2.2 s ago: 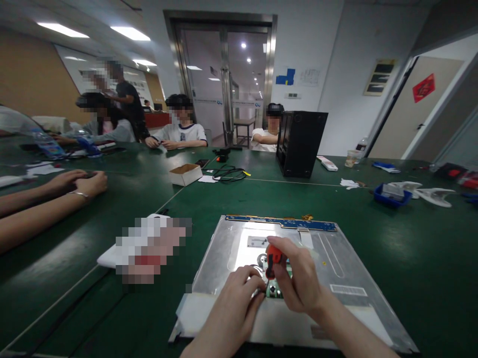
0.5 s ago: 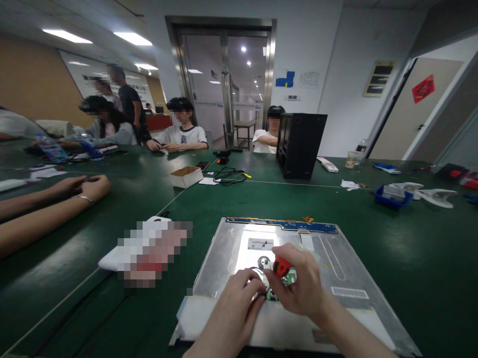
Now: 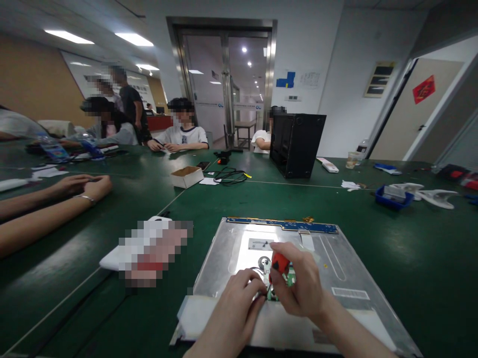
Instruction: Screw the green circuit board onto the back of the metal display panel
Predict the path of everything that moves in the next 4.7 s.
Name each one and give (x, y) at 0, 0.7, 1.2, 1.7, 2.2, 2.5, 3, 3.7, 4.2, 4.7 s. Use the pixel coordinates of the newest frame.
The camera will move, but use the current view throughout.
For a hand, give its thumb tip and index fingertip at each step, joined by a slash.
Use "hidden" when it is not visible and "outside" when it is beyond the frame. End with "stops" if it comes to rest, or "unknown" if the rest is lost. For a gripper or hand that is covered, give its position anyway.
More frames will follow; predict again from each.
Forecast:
red and black screwdriver: (278, 266) (279, 258) (276, 257) (273, 257) (274, 258) (279, 260) (274, 259) (274, 261) stops
right hand: (277, 272)/(270, 251) (272, 261)/(272, 238) (274, 263)/(273, 242) (276, 265)/(273, 240) (272, 264)/(270, 240) (273, 262)/(272, 243) (277, 268)/(267, 240) (277, 269)/(267, 241) (272, 269)/(267, 245) (267, 265)/(268, 242)

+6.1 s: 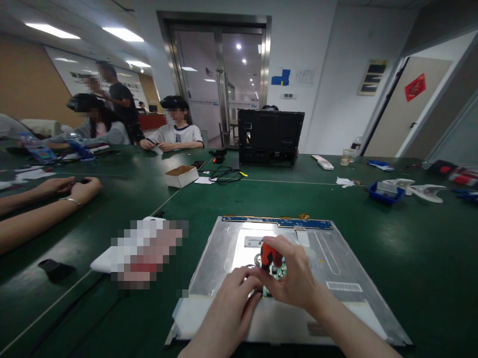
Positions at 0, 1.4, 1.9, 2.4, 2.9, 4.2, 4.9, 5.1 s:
right hand: (260, 266)/(262, 242) (261, 265)/(259, 242) (263, 264)/(260, 243) (263, 265)/(258, 249) (266, 268)/(260, 246) (273, 267)/(273, 250) (268, 263)/(265, 250) (271, 265)/(266, 247)

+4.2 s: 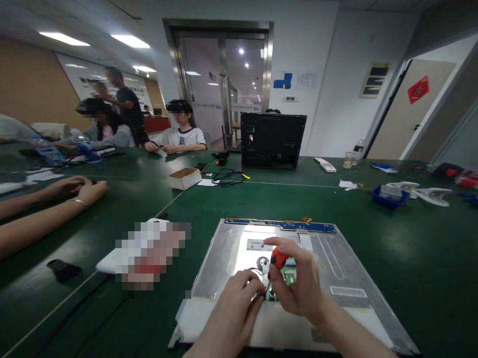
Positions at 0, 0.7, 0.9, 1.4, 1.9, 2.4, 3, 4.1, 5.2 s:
right hand: (276, 270)/(277, 252) (272, 265)/(269, 252) (275, 268)/(270, 250) (276, 270)/(279, 253) (276, 270)/(277, 252) (280, 271)/(278, 250) (270, 265)/(274, 252) (272, 266)/(269, 245) (272, 264)/(274, 246)

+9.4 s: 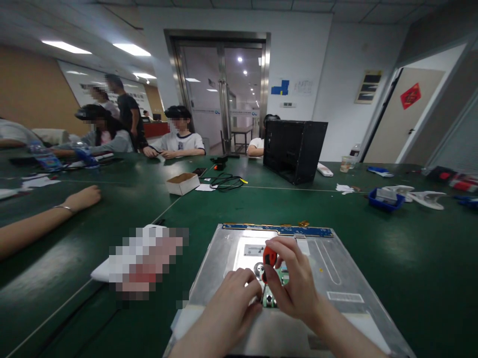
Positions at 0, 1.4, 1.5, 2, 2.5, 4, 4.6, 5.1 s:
left hand: (257, 304)/(265, 301) (261, 305)/(269, 302) (260, 306)/(269, 302) (262, 306)/(270, 302) (263, 304)/(271, 298) (263, 305)/(273, 295) (262, 307)/(270, 299) (262, 305)/(269, 301)

